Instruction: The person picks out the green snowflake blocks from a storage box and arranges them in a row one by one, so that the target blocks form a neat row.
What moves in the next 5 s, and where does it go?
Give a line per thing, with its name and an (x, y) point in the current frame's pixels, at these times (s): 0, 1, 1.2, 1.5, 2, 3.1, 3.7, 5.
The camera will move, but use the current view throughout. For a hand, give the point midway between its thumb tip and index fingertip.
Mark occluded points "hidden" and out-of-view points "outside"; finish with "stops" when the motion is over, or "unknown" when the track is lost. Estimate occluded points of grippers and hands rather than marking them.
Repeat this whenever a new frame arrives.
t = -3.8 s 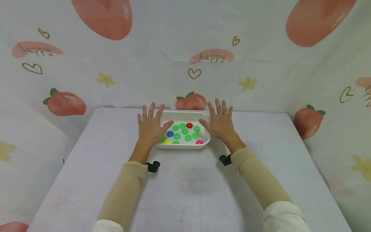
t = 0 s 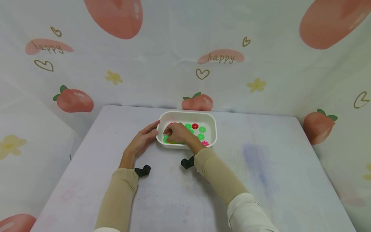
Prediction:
green snowflake block: (166, 138) (173, 126) (178, 124) (184, 122) (199, 119) (222, 127) (223, 130) hidden
right hand: (163, 139) (172, 125) (176, 123) (182, 121) (198, 118) (222, 125) (223, 129) (218, 116)

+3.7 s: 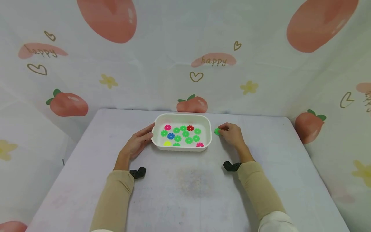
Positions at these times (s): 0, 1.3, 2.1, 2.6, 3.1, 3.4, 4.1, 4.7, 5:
right hand: (217, 130) (213, 117) (195, 117) (181, 118) (171, 122) (166, 123) (162, 132) (159, 133) (159, 135)

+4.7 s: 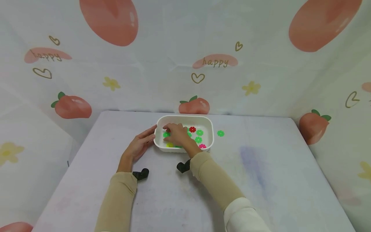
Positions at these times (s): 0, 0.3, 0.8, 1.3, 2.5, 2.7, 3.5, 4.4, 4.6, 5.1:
green snowflake block: (166, 135) (165, 136) (165, 135) (169, 129) (185, 124) (187, 124) (203, 124) (224, 130) (226, 131) (227, 133)
right hand: (161, 135) (161, 136) (162, 137) (165, 130) (182, 123) (185, 123) (201, 123) (224, 128) (226, 130) (227, 132)

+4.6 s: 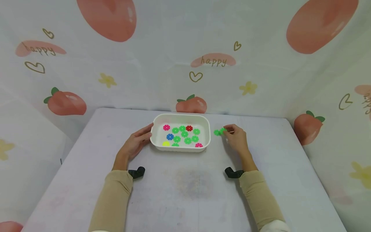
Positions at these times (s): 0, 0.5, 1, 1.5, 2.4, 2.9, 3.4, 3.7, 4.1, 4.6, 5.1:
right hand: (223, 130) (223, 131) (224, 128) (221, 121) (207, 120) (194, 121) (183, 122) (178, 123) (172, 124) (171, 126) (170, 134)

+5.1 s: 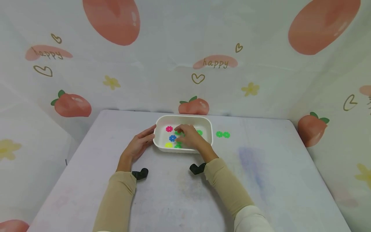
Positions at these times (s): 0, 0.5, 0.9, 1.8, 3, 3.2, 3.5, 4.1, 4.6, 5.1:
green snowflake block: (179, 142) (179, 139) (179, 139) (182, 125) (202, 122) (205, 122) (208, 124) (221, 127) (229, 130) (234, 134)
right hand: (173, 135) (175, 138) (175, 139) (181, 124) (202, 121) (205, 121) (209, 122) (221, 125) (231, 129) (235, 132)

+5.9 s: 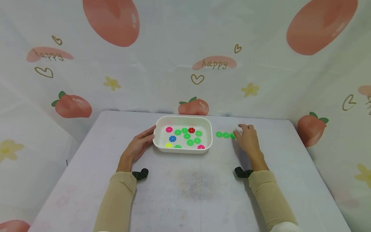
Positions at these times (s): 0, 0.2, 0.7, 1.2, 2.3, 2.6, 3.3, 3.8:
right hand: (236, 129) (237, 125) (231, 120) (221, 120) (193, 123) (186, 124) (175, 127) (171, 125)

